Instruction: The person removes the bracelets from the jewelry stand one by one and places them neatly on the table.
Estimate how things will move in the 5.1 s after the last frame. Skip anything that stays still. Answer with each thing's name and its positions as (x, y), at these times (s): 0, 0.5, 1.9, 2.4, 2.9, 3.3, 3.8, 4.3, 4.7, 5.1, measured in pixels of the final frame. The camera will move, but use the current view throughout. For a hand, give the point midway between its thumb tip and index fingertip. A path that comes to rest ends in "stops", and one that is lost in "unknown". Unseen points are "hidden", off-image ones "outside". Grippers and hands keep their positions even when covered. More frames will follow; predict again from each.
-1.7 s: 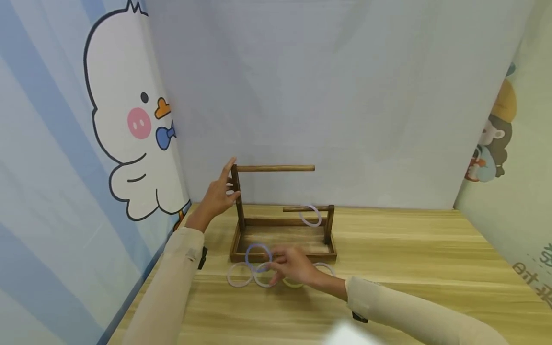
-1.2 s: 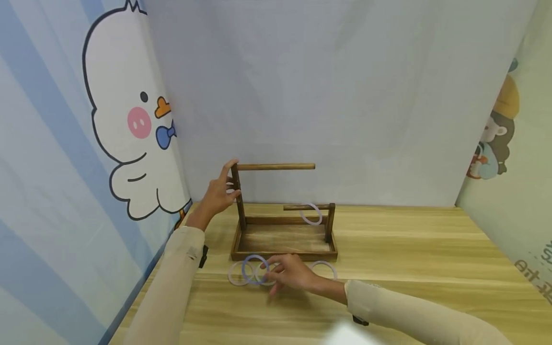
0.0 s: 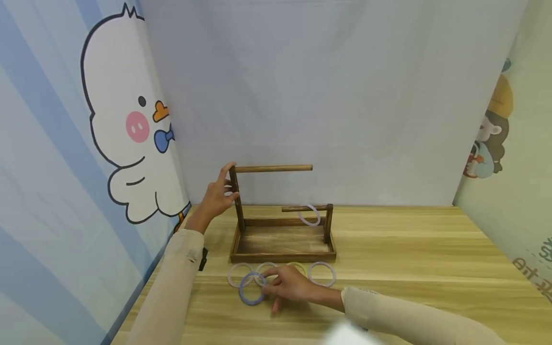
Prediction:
right hand: (259, 278) (260, 277) (260, 279) (262, 273) (273, 261) (287, 251) (301, 243) (309, 236) (312, 228) (310, 223)

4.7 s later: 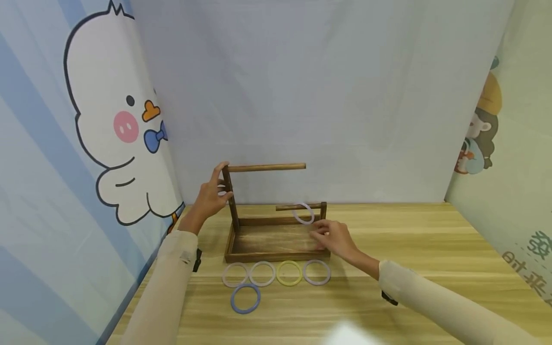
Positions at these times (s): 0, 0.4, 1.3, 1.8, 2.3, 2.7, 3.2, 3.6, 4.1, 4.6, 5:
lavender bangle bracelet: (304, 213) (304, 213) (300, 214) (294, 215) (287, 215) (283, 215) (278, 221) (277, 228) (281, 242) (277, 256) (275, 267)
right hand: (306, 227) (304, 222) (296, 220) (291, 221) (286, 221) (282, 221) (279, 226) (279, 231) (283, 243) (282, 256) (279, 267)

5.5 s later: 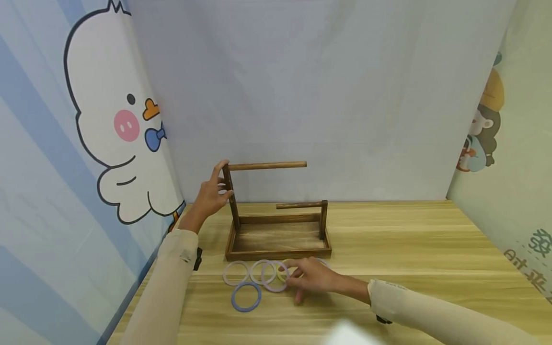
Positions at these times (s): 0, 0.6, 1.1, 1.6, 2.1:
lavender bangle bracelet: (275, 276) (275, 280) (272, 290) stops

